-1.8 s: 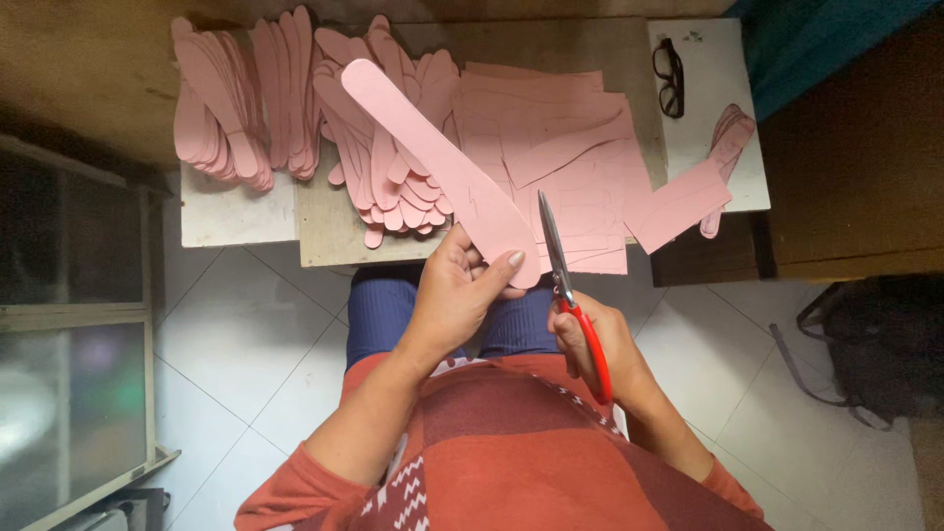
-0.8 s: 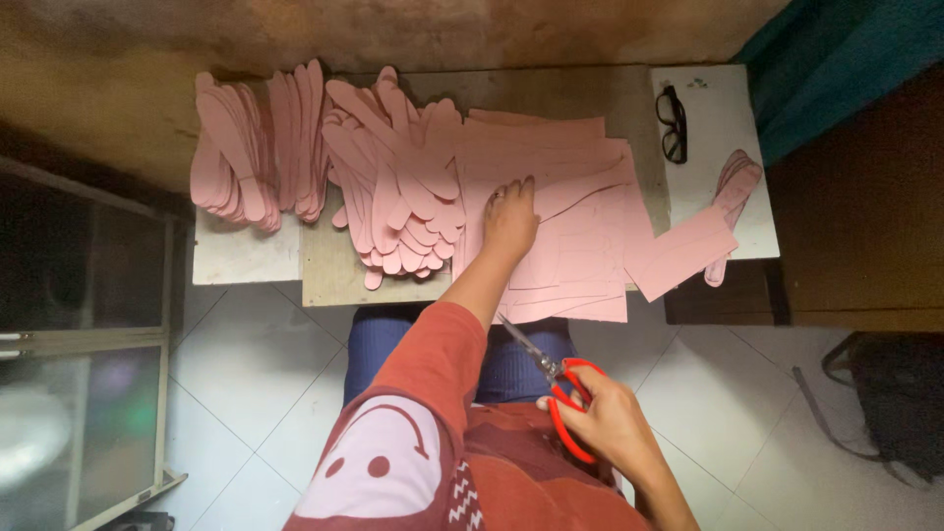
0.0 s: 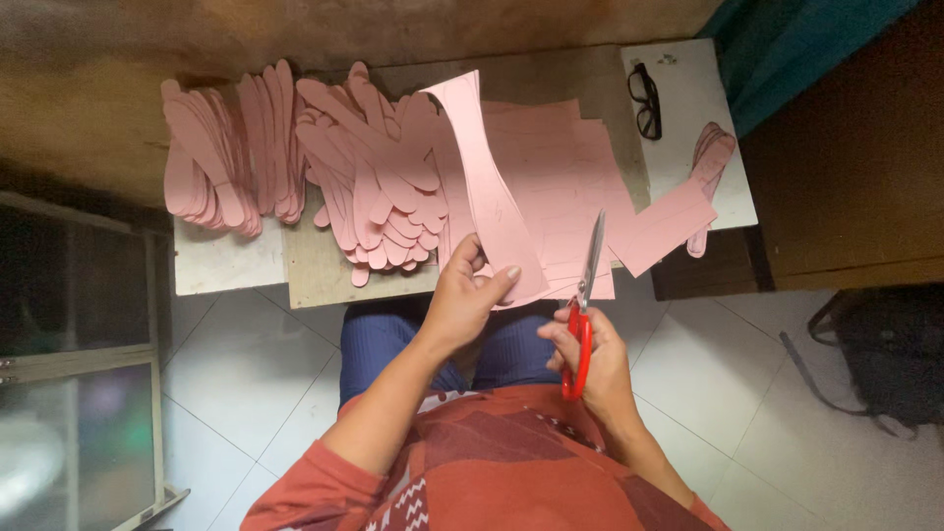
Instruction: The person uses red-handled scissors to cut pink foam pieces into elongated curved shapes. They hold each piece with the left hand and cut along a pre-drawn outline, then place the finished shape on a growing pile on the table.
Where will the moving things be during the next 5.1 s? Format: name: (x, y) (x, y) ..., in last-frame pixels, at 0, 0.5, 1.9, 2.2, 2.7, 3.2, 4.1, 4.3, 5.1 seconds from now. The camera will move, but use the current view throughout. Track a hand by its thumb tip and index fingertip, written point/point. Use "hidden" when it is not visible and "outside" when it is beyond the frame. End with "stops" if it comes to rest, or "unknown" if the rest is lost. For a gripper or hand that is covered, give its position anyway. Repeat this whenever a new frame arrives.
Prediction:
red-handled scissors: (581, 302) (569, 329) (548, 364) (552, 361) (546, 368) (542, 369) (547, 368) (551, 367) (556, 364)
pink foam strip with drawn outline: (490, 195) (474, 279) (485, 261) (485, 260) (473, 291) (479, 296) (486, 291) (487, 294) (513, 322)
left hand: (514, 269)/(507, 238) (457, 259)/(443, 220) (492, 308)/(487, 260) (491, 307)/(487, 263) (485, 306)/(467, 244) (486, 317)/(473, 254) (491, 309)/(477, 251) (477, 296)/(462, 245) (501, 314)/(488, 263)
right hand: (556, 330)/(559, 316) (531, 355)/(545, 340) (530, 379)/(532, 365) (532, 370)/(555, 381) (548, 399)/(545, 384) (539, 387)/(523, 364) (540, 381)/(531, 373) (546, 387)/(544, 374) (515, 387)/(520, 354)

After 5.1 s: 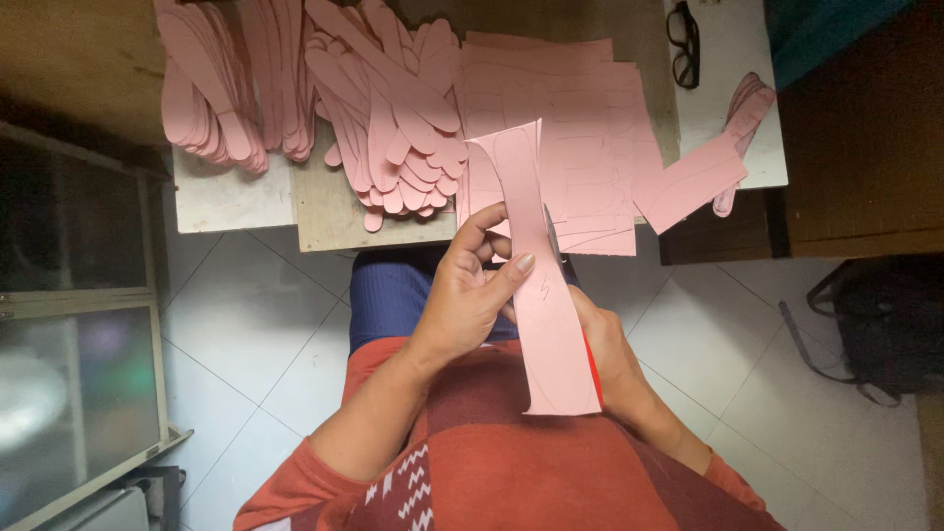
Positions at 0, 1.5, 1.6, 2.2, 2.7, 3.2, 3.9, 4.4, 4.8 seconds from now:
red-handled scissors: (577, 317) (550, 232) (543, 241) (551, 236) (555, 237) (581, 252) (588, 242) stops
pink foam strip with drawn outline: (538, 271) (551, 291) (543, 295) (556, 310) (557, 308) (562, 312) (542, 291) (531, 300) (499, 294)
left hand: (525, 263)/(513, 209) (521, 233)/(502, 181) (505, 215)/(495, 179) (524, 225)/(516, 194) (526, 222)/(517, 192) (552, 209)/(549, 197) (558, 190)/(552, 182) (563, 206)/(559, 196) (553, 212)/(556, 193)
right hand: (535, 338)/(540, 306) (529, 320)/(523, 279) (530, 325)/(524, 284) (523, 307)/(510, 262) (540, 308)/(527, 269) (545, 270)/(542, 215) (571, 258)/(560, 256) (568, 263)/(550, 223) (572, 274)/(564, 264)

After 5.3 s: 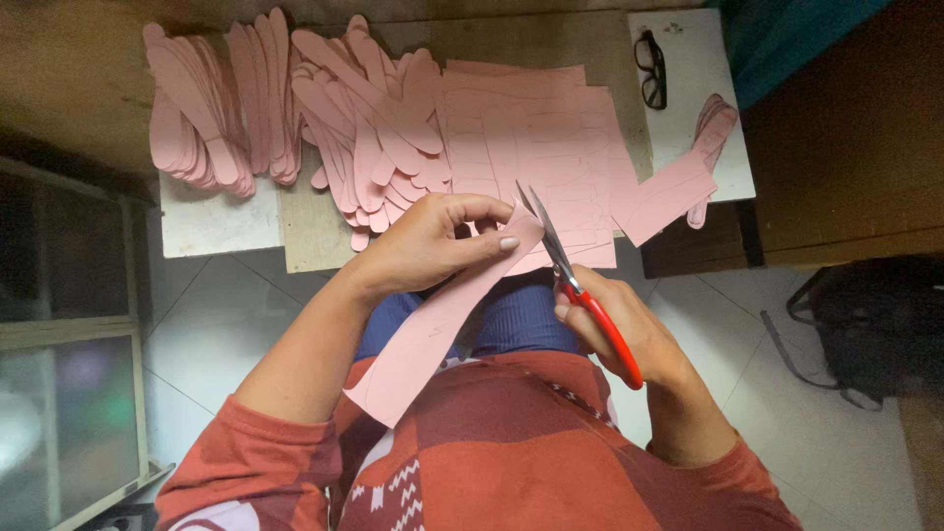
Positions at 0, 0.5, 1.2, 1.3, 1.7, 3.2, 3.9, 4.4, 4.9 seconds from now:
red-handled scissors: (568, 279) (552, 260) (556, 267) (556, 268) (556, 274) (550, 286) (551, 312) (555, 307) (551, 303)
pink foam strip with drawn outline: (441, 314) (422, 248) (417, 251) (412, 249) (403, 238) (412, 165) (445, 149) (460, 142) (474, 152)
left hand: (506, 243)/(521, 228) (522, 210)/(525, 180) (520, 228)/(522, 200) (517, 227)/(521, 199) (506, 229)/(514, 205) (517, 250)/(497, 192) (507, 263)/(505, 191) (500, 234)/(480, 184) (507, 245)/(484, 198)
right hand: (564, 306)/(566, 309) (540, 274)/(519, 290) (583, 290)/(527, 301) (583, 291)/(528, 302) (581, 293)/(544, 322) (570, 320)/(534, 318) (552, 333)/(556, 349) (548, 326)/(558, 348) (544, 320)/(536, 334)

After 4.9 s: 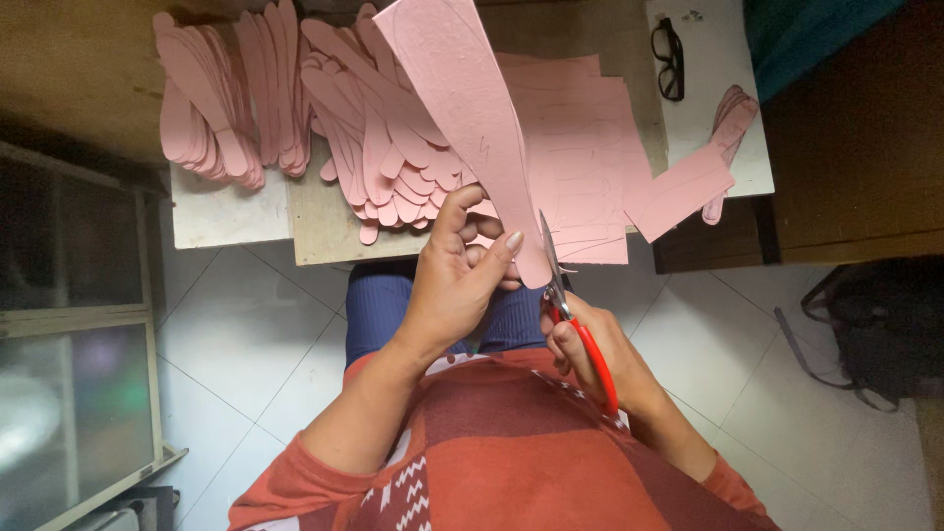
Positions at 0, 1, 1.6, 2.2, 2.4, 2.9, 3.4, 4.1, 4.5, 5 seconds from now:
pink foam strip with drawn outline: (484, 145) (487, 185) (487, 184) (515, 212) (518, 214) (511, 209) (510, 226) (520, 242) (510, 248) (523, 280)
left hand: (517, 240)/(494, 192) (518, 242)/(503, 211) (517, 238)/(502, 206) (516, 240)/(493, 194) (518, 243)/(498, 201) (517, 239)/(494, 200) (506, 219)/(484, 180) (512, 234)/(494, 197) (494, 215)/(474, 177) (511, 241)/(496, 202)
right hand: (554, 317)/(545, 330) (544, 328)/(518, 285) (540, 310)/(515, 286) (553, 315)/(528, 272) (549, 313)/(527, 265) (557, 318)/(531, 277) (545, 319)/(534, 293) (531, 318)/(518, 279) (536, 323)/(531, 308) (537, 317)/(525, 275)

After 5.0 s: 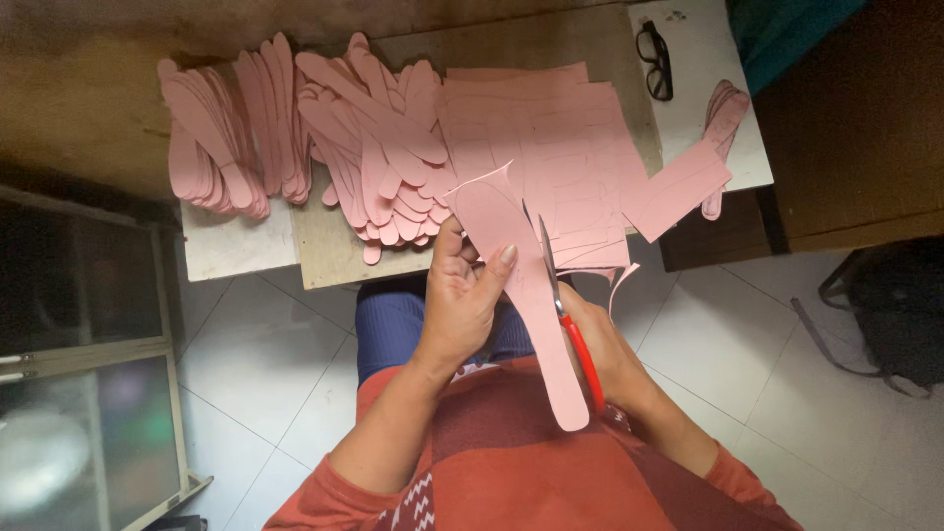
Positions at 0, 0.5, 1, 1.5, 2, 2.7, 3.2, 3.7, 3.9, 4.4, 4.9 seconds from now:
red-handled scissors: (559, 305) (555, 301) (559, 301) (566, 297) (565, 297) (565, 285) (566, 282) (572, 279) (569, 279) (576, 283) (578, 269)
pink foam strip with drawn outline: (524, 289) (517, 288) (527, 309) (536, 313) (521, 312) (523, 319) (511, 314) (513, 320) (495, 318) (500, 329) (465, 291)
left hand: (509, 252)/(492, 215) (500, 251)/(482, 207) (510, 248)/(497, 208) (523, 251)/(512, 212) (513, 253)/(504, 215) (521, 246)/(514, 210) (518, 240)/(516, 206) (535, 249)/(536, 223) (528, 249)/(529, 222) (537, 262)/(543, 235) (514, 242)/(539, 223)
right hand: (540, 325)/(526, 284) (549, 321)/(540, 323) (550, 317)/(534, 300) (556, 312)/(537, 303) (555, 309)/(552, 322) (548, 303)/(530, 284) (560, 300)/(559, 321) (561, 299)/(546, 292) (565, 305)/(559, 310) (563, 305)/(547, 288) (569, 296)/(557, 306)

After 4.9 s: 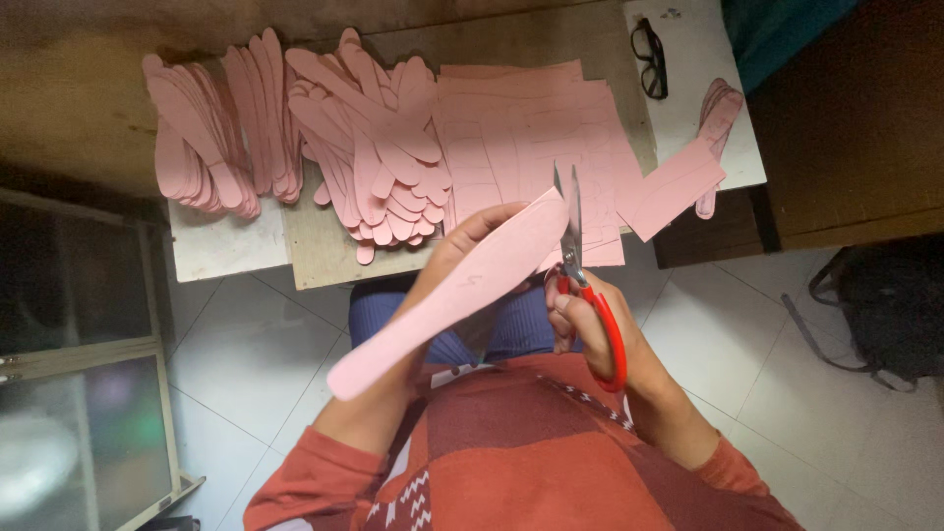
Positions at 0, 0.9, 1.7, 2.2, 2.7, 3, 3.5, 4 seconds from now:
red-handled scissors: (572, 270) (564, 275) (551, 291) (555, 290) (553, 289) (555, 294) (558, 304) (559, 296)
pink foam strip with drawn outline: (459, 292) (448, 277) (403, 214) (422, 220) (419, 211) (418, 203) (426, 191) (436, 185)
left hand: (508, 243)/(533, 223) (518, 260)/(537, 265) (477, 241)/(490, 238) (528, 261)/(529, 255) (525, 263)/(524, 251) (522, 266)/(522, 255) (508, 270)/(507, 255) (500, 271)/(494, 261)
right hand: (564, 297)/(552, 307) (570, 295)/(531, 287) (552, 311)/(560, 336) (550, 314)/(522, 280) (554, 308)/(538, 317) (551, 313)/(556, 328) (553, 319)/(576, 335) (555, 309)/(573, 341)

